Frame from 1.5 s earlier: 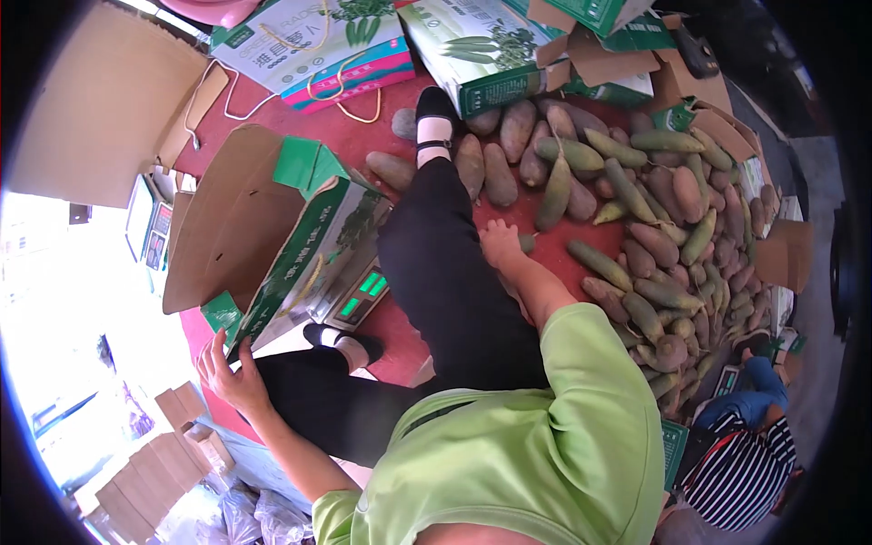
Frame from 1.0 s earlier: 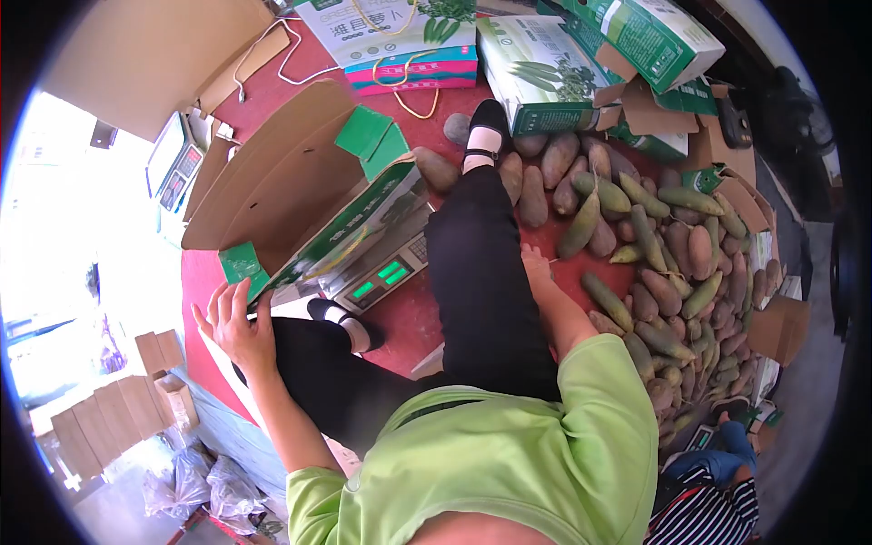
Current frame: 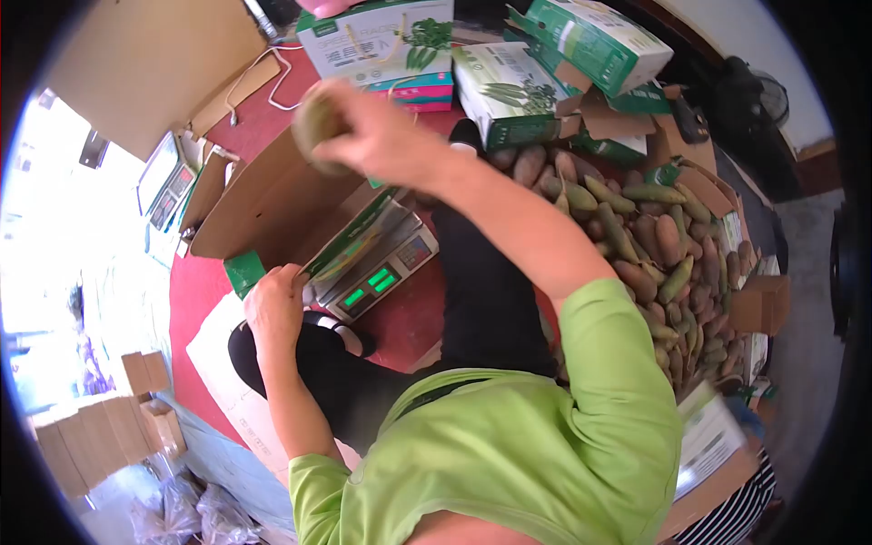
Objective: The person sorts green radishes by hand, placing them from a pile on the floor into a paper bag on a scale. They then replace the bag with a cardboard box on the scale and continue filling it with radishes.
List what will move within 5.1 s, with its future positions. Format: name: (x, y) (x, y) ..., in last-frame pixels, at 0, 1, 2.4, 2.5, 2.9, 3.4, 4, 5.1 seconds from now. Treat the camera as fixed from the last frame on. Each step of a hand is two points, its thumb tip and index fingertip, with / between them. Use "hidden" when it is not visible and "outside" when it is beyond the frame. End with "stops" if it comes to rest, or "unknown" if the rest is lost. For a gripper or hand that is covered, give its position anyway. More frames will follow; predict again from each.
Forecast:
open green and white cardboard box: (307, 218) (335, 209) (322, 203) (319, 203) (306, 212) (301, 224) (316, 212) (334, 211)
tapered green radish: hidden (550, 306) (521, 294) (525, 281) (507, 163) (268, 185) hidden hidden
left hand: (301, 276)/(298, 277) (301, 268)/(294, 269) (293, 265)/(291, 266) (294, 267)/(291, 267) (295, 269)/(290, 270) (295, 271)/(292, 273) (298, 267)/(293, 269) (297, 266)/(285, 263)
right hand: (316, 154)/(309, 115) (522, 177)/(520, 165) (520, 313)/(534, 293) (523, 300)/(535, 279) (505, 179)/(519, 143) (299, 207)/(276, 162) (344, 184)/(337, 167) (575, 311)/(580, 301)

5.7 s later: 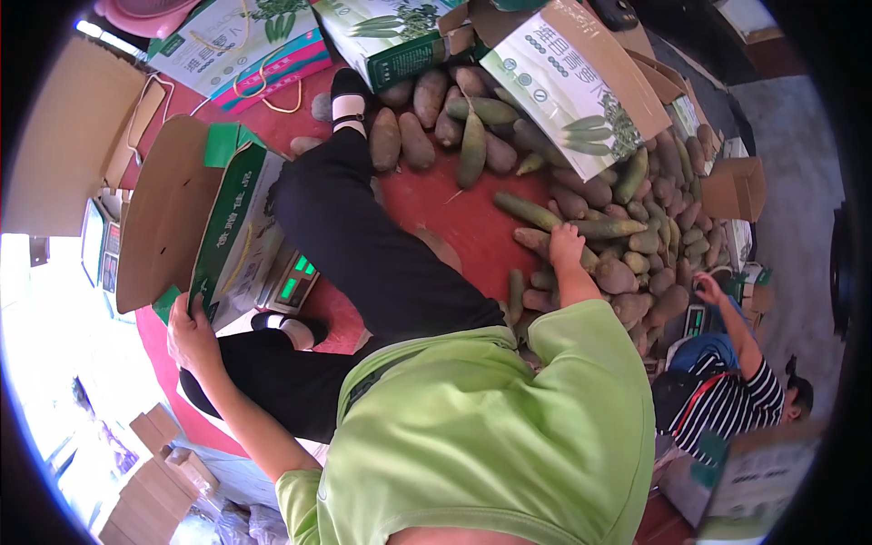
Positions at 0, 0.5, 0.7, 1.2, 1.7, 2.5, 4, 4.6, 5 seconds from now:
open green and white cardboard box: (207, 229) (194, 233) (182, 241) (175, 253) (174, 267) (201, 226) (179, 238) (166, 257) (177, 249)
long grey-green radish: (583, 255) (548, 252) (512, 213) (185, 115) hidden hidden hidden hidden hidden
green radish with thin root: (471, 151) (471, 151) (471, 151) (471, 151) (471, 151) (468, 154) (471, 174) (406, 103) (178, 164)
right hand: (557, 238)/(556, 231) (555, 257)/(549, 240) (528, 228)/(528, 200) (262, 81)/(254, 8) (175, 255)/(165, 249) (462, 154)/(467, 145) (475, 165)/(472, 146) (417, 113)/(411, 93) (165, 177)/(141, 154)

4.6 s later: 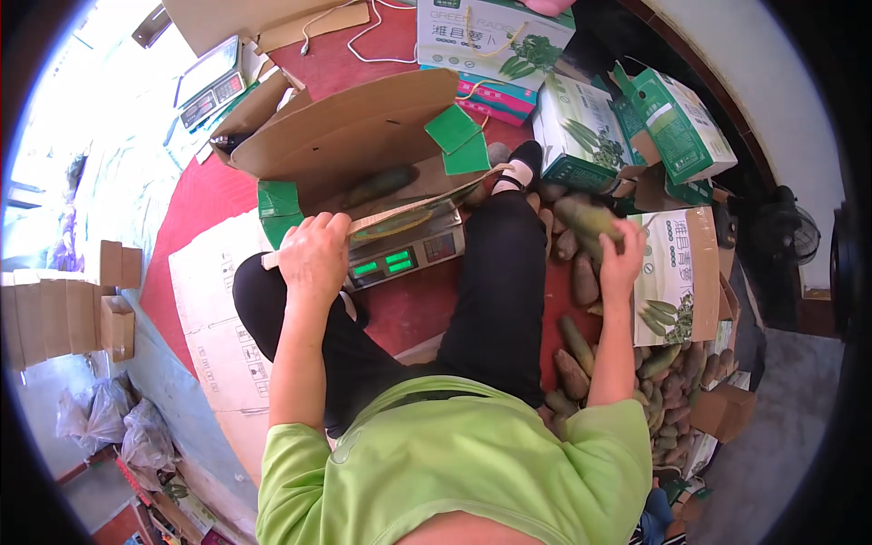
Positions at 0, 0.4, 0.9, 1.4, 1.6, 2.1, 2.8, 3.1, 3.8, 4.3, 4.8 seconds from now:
open green and white cardboard box: (361, 166) (378, 171) (385, 177) (405, 183) (406, 183) (401, 183) (402, 168) (384, 169) (364, 174) (370, 170) (405, 173)
green radish with thin root: (587, 219) (494, 131) hidden hidden hidden hidden hidden hidden hidden hidden hidden
reddish-brown radish: (619, 407) (619, 407) (619, 407) (619, 407) (619, 407) (610, 405) (606, 387) (599, 347) (435, 116) (426, 148) (421, 168)
left hand: (342, 232)/(341, 231) (345, 233)/(342, 229) (351, 228)/(348, 224) (352, 224)/(341, 219) (351, 223)/(339, 214) (346, 222)/(333, 210) (353, 228)/(347, 222) (347, 231)/(345, 226) (349, 234)/(345, 234) (347, 237)/(351, 232) (354, 227)/(350, 224)
right hand: (605, 239)/(615, 227) (509, 140)/(524, 110) (439, 147)/(444, 118) (559, 319)/(564, 312) (585, 370)/(589, 364) (630, 411)/(645, 419) (615, 379)/(632, 387) (605, 340)/(624, 336) (426, 124)/(438, 78) (383, 173)/(378, 156) (566, 248)/(567, 240)

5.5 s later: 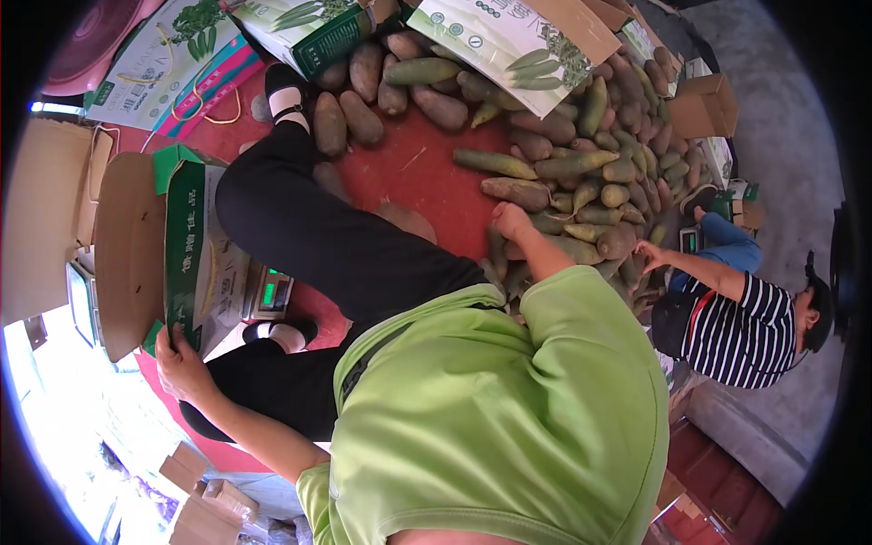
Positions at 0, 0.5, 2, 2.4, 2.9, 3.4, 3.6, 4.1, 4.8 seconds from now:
open green and white cardboard box: (170, 256) (175, 254) (143, 288) (142, 292) (158, 294) (167, 259) (169, 255) (171, 254) (163, 251)
green radish with long root: (597, 215) (600, 215) (314, 71) (50, 314) (156, 324) hidden hidden hidden hidden
right hand: (493, 227)/(493, 218) (563, 221)/(560, 214) (346, 12)/(339, 27) unknown

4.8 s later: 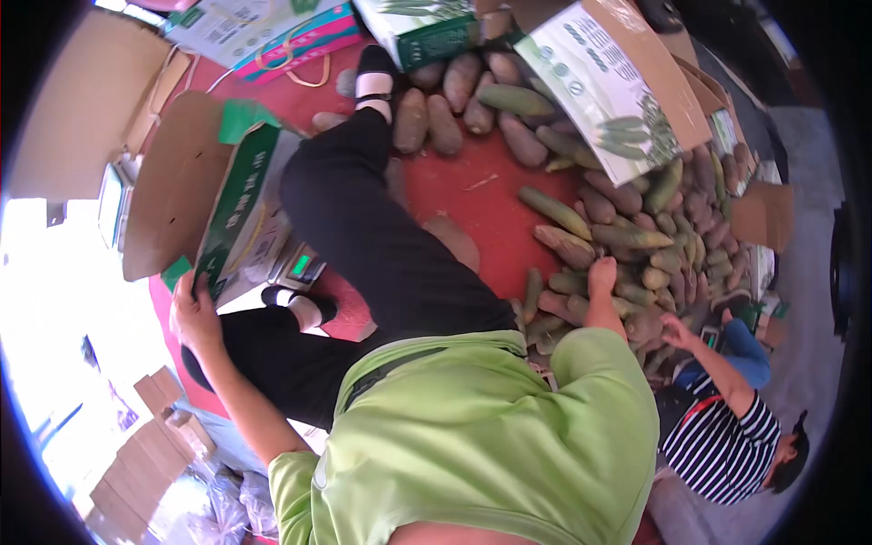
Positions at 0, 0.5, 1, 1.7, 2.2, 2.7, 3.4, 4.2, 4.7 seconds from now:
open green and white cardboard box: (211, 198) (197, 206) (183, 219) (174, 241) (206, 211) (219, 204) (215, 201) stops
plump green radish: (616, 275) (594, 279) (517, 243) (163, 176) hidden hidden hidden hidden hidden
right hand: (602, 258)/(603, 260) (611, 268)/(611, 267) (570, 179)/(570, 181) (52, 216)/(50, 206) (302, 125)/(298, 120) (540, 250)/(540, 249) (638, 240)/(655, 243) (625, 228)/(631, 242) (613, 231)/(634, 235)

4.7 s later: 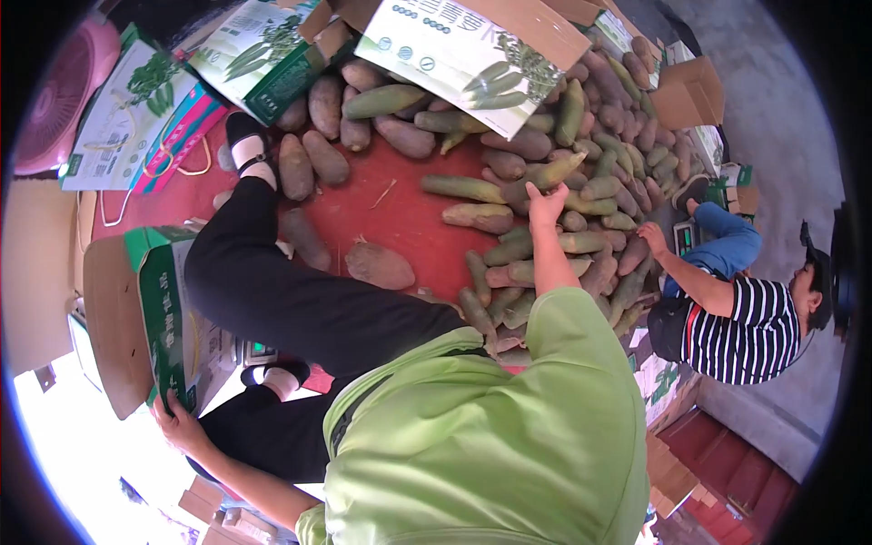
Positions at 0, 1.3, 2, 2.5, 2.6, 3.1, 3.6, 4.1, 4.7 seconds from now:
open green and white cardboard box: (153, 320) (153, 357) (158, 325) (160, 326) (156, 326) (156, 348) (163, 341) (160, 330) (159, 324)
long yellow-green radish: (545, 178) (71, 358) hidden hidden hidden hidden hidden hidden hidden
left hand: (165, 394)/(158, 393) (169, 395)/(165, 391) (169, 389)/(160, 387) (167, 391)/(159, 390) (167, 392)/(159, 388) (160, 414)/(144, 408) (152, 429)/(145, 418) stops
right hand: (527, 183)/(552, 177) (101, 336)/(77, 322) (447, 251)/(447, 241) (518, 236)/(517, 220) (528, 250)/(530, 223) (552, 252)/(553, 231) (515, 244)/(512, 229) (489, 247)/(490, 229) (489, 209)/(502, 184)

